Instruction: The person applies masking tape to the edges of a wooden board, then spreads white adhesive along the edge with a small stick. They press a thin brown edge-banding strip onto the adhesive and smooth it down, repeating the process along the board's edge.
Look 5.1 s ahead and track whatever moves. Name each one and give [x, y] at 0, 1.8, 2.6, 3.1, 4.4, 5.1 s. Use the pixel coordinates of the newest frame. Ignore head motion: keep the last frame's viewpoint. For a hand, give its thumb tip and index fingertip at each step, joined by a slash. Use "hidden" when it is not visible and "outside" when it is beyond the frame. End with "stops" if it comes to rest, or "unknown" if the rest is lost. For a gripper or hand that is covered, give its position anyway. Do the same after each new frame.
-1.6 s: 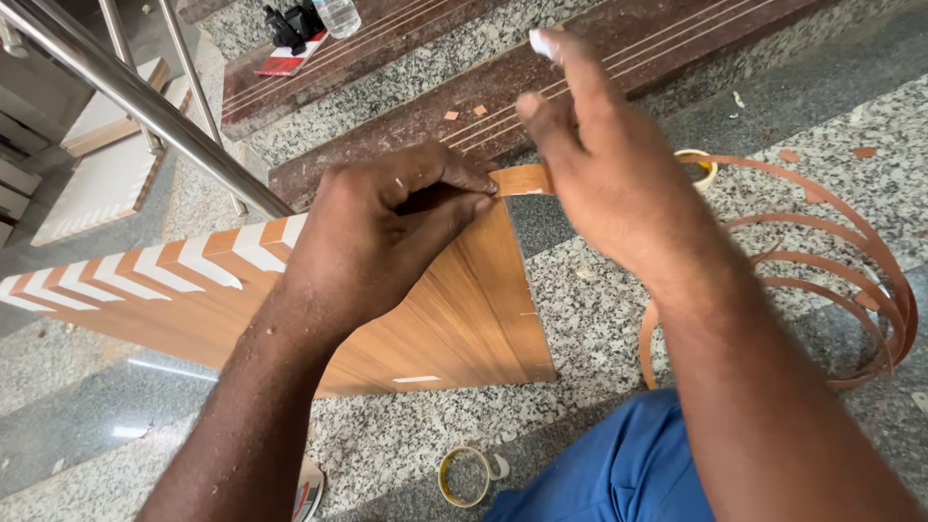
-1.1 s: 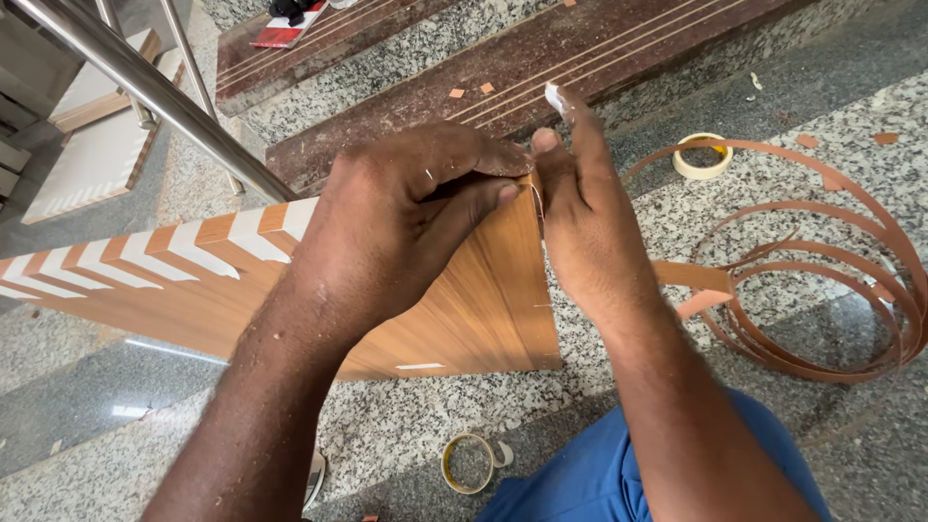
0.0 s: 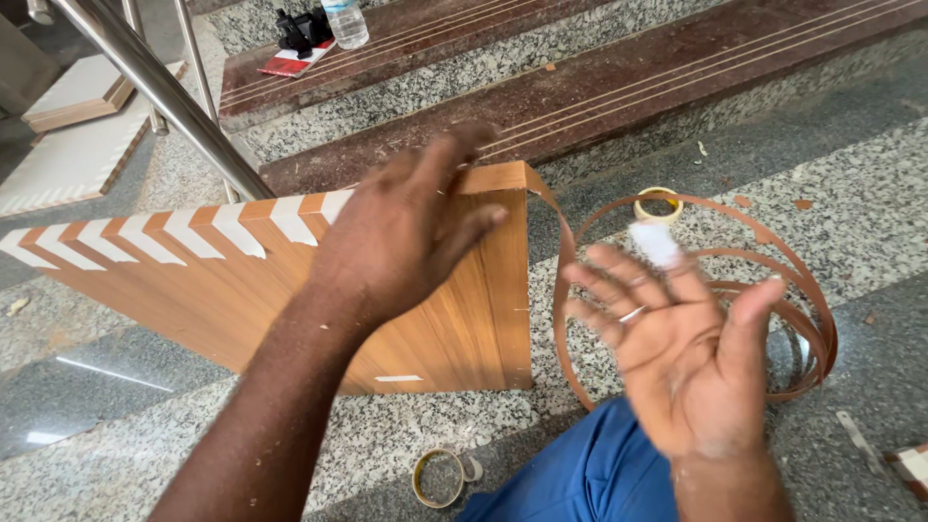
wood-grain laminated board: [297, 283] [304, 357] [308, 334] [251, 344] [325, 341] [122, 404]
masking tape roll with yellow core: [439, 477] [439, 477] [439, 477] [426, 461] [382, 504] [382, 504]
left hand: [496, 213]/[475, 140] [327, 284]/[268, 204] [285, 249]/[211, 168] [443, 471]/[435, 457] [360, 283]/[255, 181] [277, 235]/[194, 131]
right hand: [774, 278]/[641, 227] [214, 470]/[219, 450] [386, 287]/[394, 208] [401, 239]/[336, 111] [576, 357]/[582, 333] [544, 270]/[366, 243]

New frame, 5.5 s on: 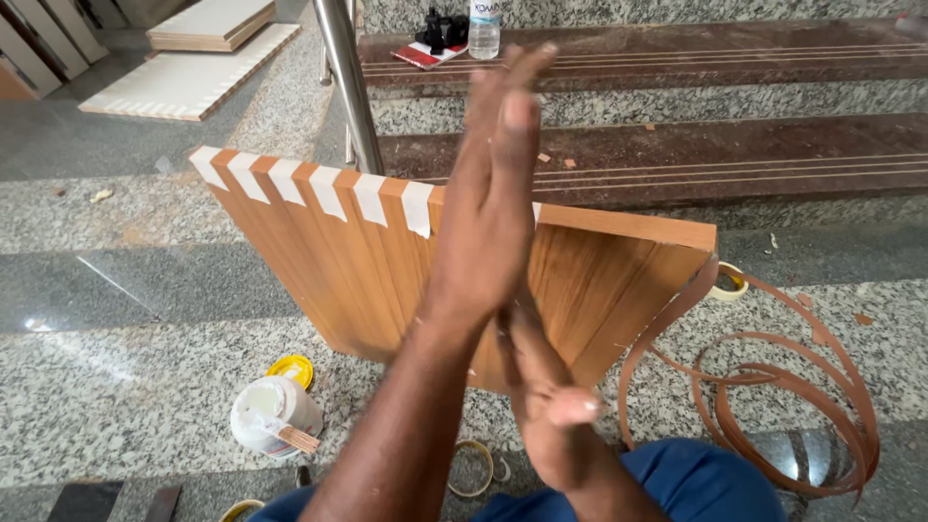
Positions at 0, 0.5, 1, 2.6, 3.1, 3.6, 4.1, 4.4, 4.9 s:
wood-grain laminated board: [413, 283] [413, 283] [413, 283] [413, 283] [413, 283] [413, 283] [452, 269] [450, 280] [444, 277]
masking tape roll with yellow core: [470, 468] [470, 468] [470, 468] [470, 468] [470, 468] [470, 468] [479, 441] [491, 453] outside
left hand: [544, 129]/[554, 54] [475, 287]/[475, 116] [410, 225]/[471, 134] unknown
right hand: [598, 395]/[506, 283] [574, 309]/[476, 223] [654, 171]/[505, 99] [489, 166]/[507, 81] [536, 94]/[577, 0] [527, 93]/[527, 57] [631, 243]/[636, 173] [575, 248]/[571, 185] [574, 252]/[576, 170]

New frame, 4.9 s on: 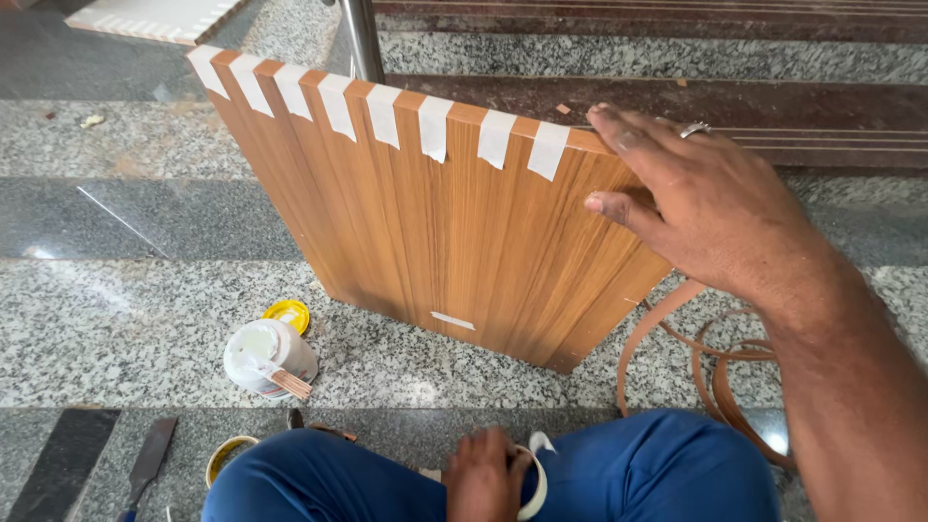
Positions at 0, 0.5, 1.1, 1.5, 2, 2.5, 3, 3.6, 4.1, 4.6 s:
masking tape roll with yellow core: [525, 481] [532, 324] [565, 231] [574, 223] [591, 234] [578, 266] [575, 266] [573, 270] [605, 314] [508, 288]
left hand: [524, 459]/[505, 448] [541, 368]/[541, 351] [591, 264]/[599, 271] [595, 240]/[601, 253] [594, 225]/[608, 255] [580, 228]/[589, 283] [580, 232]/[590, 282] [566, 212]/[590, 262] [627, 339]/[617, 333] [547, 304]/[547, 285]
right hand: [595, 208]/[606, 114] [682, 194]/[672, 118] [619, 137]/[605, 156] [605, 156]/[606, 153] [604, 122]/[602, 128] [604, 175]/[592, 198] [619, 125]/[605, 163] [582, 212]/[630, 176] [602, 231]/[636, 191] [524, 189]/[565, 129]

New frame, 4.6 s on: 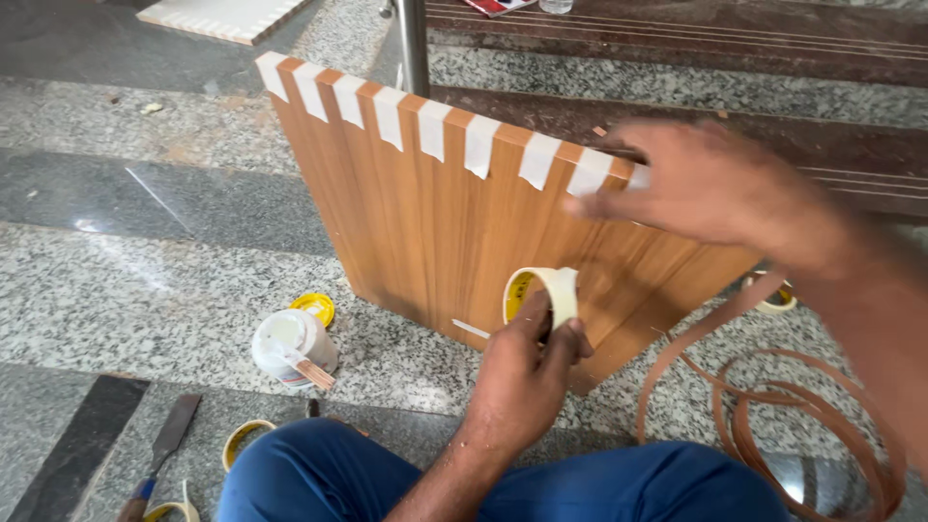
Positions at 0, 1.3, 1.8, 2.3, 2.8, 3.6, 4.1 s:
wood-grain laminated board: [478, 232] [478, 232] [478, 232] [478, 232] [478, 232] [499, 241] [507, 242]
masking tape roll with yellow core: [541, 302] [700, 250] [733, 250] [694, 289] [695, 291] [681, 382] [785, 282]
left hand: [575, 321]/[576, 303] [696, 255]/[692, 290] [702, 252]/[720, 285] [680, 262]/[684, 317] [681, 261]/[686, 315] [674, 329]/[695, 369] [800, 320]/[797, 303]
right hand: [563, 208]/[607, 153] [723, 152]/[718, 170] [706, 162]/[705, 167] [696, 220]/[670, 238] [689, 228]/[699, 226] [669, 249]/[719, 231] [787, 260]/[780, 262]

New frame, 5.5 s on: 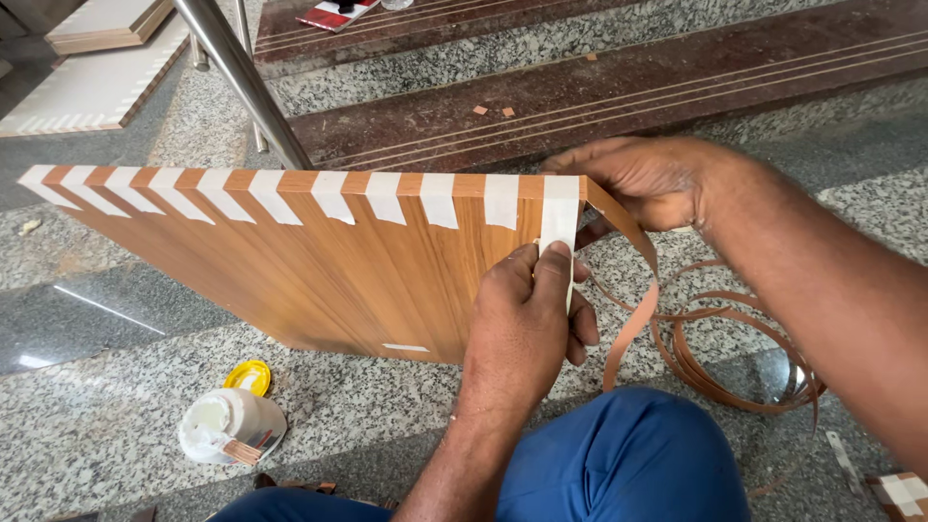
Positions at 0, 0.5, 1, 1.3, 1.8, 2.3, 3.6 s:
wood-grain laminated board: [370, 268] [370, 268] [370, 268] [373, 263] [381, 257] [362, 273] [460, 218]
brown edge-banding strip: [710, 309] [710, 309] [710, 309] [710, 309] [723, 288] [714, 301] [721, 259]
masking tape roll with yellow core: [558, 276] [560, 276] [561, 287] [555, 282] [465, 410] [413, 456] [413, 456]
left hand: [559, 247]/[585, 283] [555, 236]/[579, 286] [549, 225]/[579, 274] [534, 219]/[574, 263] [478, 414]/[458, 412] [531, 217]/[498, 160] [162, 143]/[169, 138]
right hand: [551, 167]/[538, 193] [547, 194]/[545, 201] [554, 205]/[574, 202] [543, 204]/[565, 204] [548, 254]/[553, 235] [532, 314]/[543, 287] [660, 142]/[700, 81]

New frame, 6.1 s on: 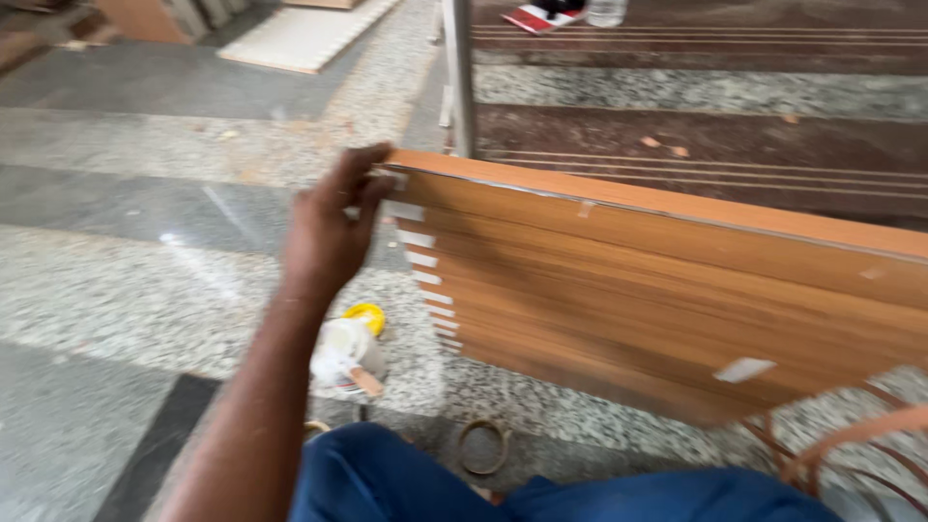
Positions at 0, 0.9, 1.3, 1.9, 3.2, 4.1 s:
wood-grain laminated board: [638, 283] [650, 290] [596, 311] [545, 299] [503, 289] [503, 289]
brown edge-banding strip: [856, 432] [869, 385] [760, 208] [648, 196] [638, 205] [638, 205]
masking tape roll with yellow core: [483, 447] [483, 447] [483, 447] [483, 447] [403, 206] [402, 219]
left hand: [387, 182]/[384, 151] [390, 167]/[400, 155] [399, 159]/[405, 149] [416, 346]/[430, 330] [391, 229]/[385, 197] [375, 205]/[390, 239]
right hand: [821, 241]/[853, 178] [843, 256]/[875, 171] [439, 192]/[434, 162] [419, 175]/[410, 160] [390, 181]/[398, 171] [399, 122]/[410, 127]

